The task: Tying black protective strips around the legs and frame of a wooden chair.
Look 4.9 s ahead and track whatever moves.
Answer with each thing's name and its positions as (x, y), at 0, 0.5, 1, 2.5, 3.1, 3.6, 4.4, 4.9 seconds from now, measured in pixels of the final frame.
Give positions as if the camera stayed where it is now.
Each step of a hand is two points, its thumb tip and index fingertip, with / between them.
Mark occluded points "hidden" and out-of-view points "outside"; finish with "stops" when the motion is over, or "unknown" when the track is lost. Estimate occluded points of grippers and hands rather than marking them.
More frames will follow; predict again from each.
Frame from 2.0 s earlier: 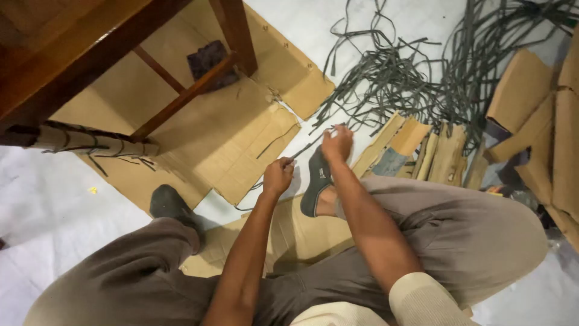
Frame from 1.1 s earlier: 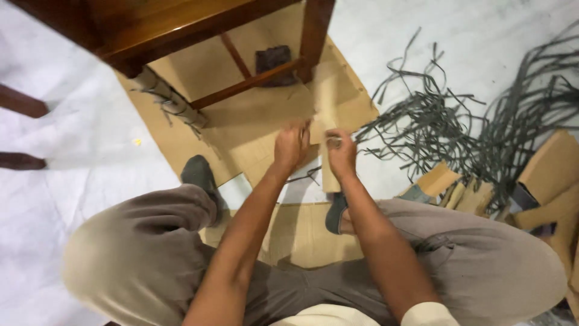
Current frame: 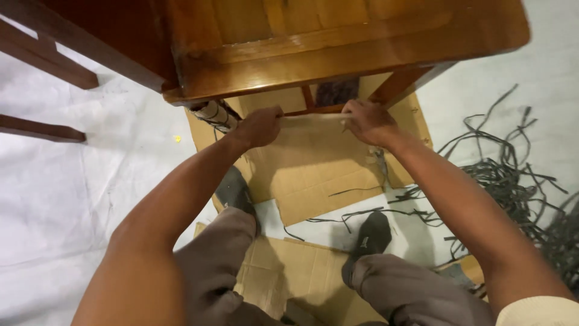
folded cardboard strip: (312, 120) (308, 115) (310, 117) (319, 124) (319, 124) (319, 124) (302, 140) (293, 141)
short black strip: hidden hidden hidden (383, 198) (393, 168) (371, 154) (350, 160) (349, 159)
left hand: (276, 125)/(281, 118) (276, 121)/(279, 109) (282, 132)/(280, 120) (359, 193)/(367, 188) (384, 172)/(382, 175) (363, 171)/(359, 174) (340, 138)/(342, 122) (347, 133)/(350, 118)
right hand: (343, 122)/(346, 113) (339, 114)/(336, 97) (343, 115)/(339, 106) (386, 223)/(392, 222) (407, 174)/(406, 177) (366, 158)/(360, 163) (351, 142)/(349, 138) (350, 138)/(351, 137)

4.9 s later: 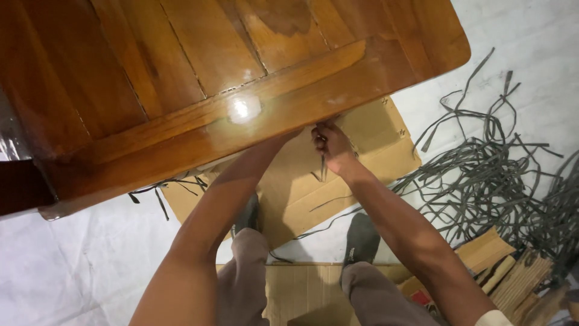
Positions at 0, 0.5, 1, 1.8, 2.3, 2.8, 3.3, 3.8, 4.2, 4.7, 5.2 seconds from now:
folded cardboard strip: (250, 149) (235, 154) stops
short black strip: (322, 149) (325, 120) (322, 120) (318, 121) (319, 126) (322, 127) (319, 120) (319, 122) (317, 121) (322, 120) (322, 121)
left hand: (312, 123)/(313, 106) (312, 122)/(313, 104) (309, 124)/(312, 107) (311, 124)/(312, 108) (282, 149)/(282, 136) (315, 126)/(315, 113) (315, 124)/(312, 112) (300, 117)/(307, 106) (309, 123)/(310, 108) (316, 126)/(316, 110) unknown
right hand: (319, 127)/(319, 125) (321, 117)/(320, 124) (310, 102)/(312, 94) (320, 124)/(317, 122) (324, 133)/(325, 130) (328, 133)/(331, 133) (319, 133)/(321, 128) (322, 121)/(331, 123) (320, 123)/(321, 118) (329, 117)/(327, 121) (327, 118)/(325, 125)

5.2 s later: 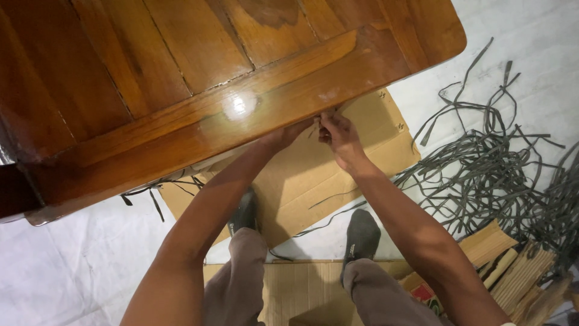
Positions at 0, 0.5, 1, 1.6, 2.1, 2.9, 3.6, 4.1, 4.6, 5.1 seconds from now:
right hand: (324, 115)/(321, 122) (324, 125)/(321, 123) (322, 126)/(321, 135) (318, 120)/(316, 120) (318, 118)/(320, 119) (320, 115)/(323, 115) (314, 119)/(318, 117) (315, 118)/(314, 121) (315, 121)/(312, 119) (321, 128)/(318, 129)

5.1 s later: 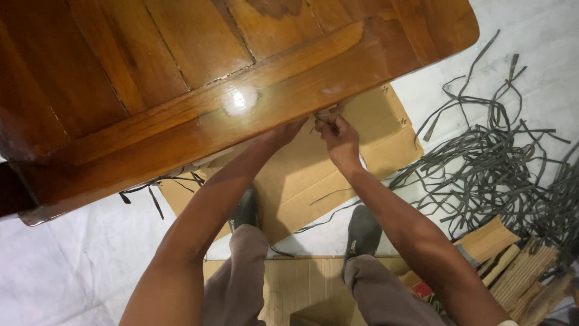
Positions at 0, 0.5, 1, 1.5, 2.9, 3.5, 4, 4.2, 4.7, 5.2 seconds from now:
short black strip: (318, 116) (319, 81) stops
short black strip: hidden hidden hidden (398, 166) (329, 139) (307, 128) (307, 122) (305, 119) (294, 90) (291, 87)
left hand: (296, 112)/(300, 97) (303, 109)/(300, 94) (323, 163)/(327, 157) (320, 174)/(322, 168) (332, 154)/(329, 155) (286, 87)/(285, 79) (297, 83)/(294, 78) (291, 83)/(287, 78) (288, 85)/(282, 75) (288, 90)/(289, 89)
right hand: (322, 124)/(320, 124) (322, 134)/(323, 131) (364, 151)/(365, 149) (401, 169)/(409, 160) (332, 138)/(330, 135) (303, 105)/(297, 101) (300, 102)/(297, 99) (298, 106)/(292, 103) (299, 92)/(304, 99) (289, 70)/(291, 77)

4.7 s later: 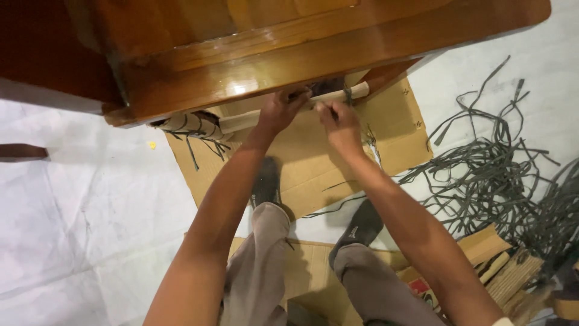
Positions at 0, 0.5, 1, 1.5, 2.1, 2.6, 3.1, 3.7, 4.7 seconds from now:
left hand: (308, 97)/(303, 87) (308, 102)/(309, 101) (305, 100)/(303, 93) (305, 99)/(303, 86) (309, 100)/(308, 93) (306, 104)/(307, 97) (311, 105)/(308, 96) (303, 102)/(302, 90) (301, 97)/(297, 91)
right hand: (319, 106)/(321, 112) (310, 82)/(310, 90) (332, 103)/(326, 115) (308, 115)/(306, 110) (313, 123)/(315, 122) (306, 124)/(307, 118) (315, 104)/(317, 102) (312, 103)/(312, 102) (312, 101)/(311, 107)

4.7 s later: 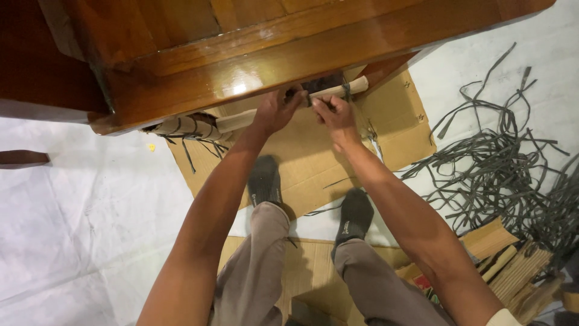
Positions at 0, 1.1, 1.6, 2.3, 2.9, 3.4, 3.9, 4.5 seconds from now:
left hand: (304, 96)/(300, 90) (298, 88)/(293, 78) (305, 94)/(298, 88) stops
right hand: (315, 101)/(315, 107) (315, 112)/(317, 121) (318, 99)/(313, 100) (308, 100)/(308, 101) (312, 96)/(316, 96) (309, 99)/(309, 94) (309, 100)/(311, 97) (308, 103)/(306, 105)

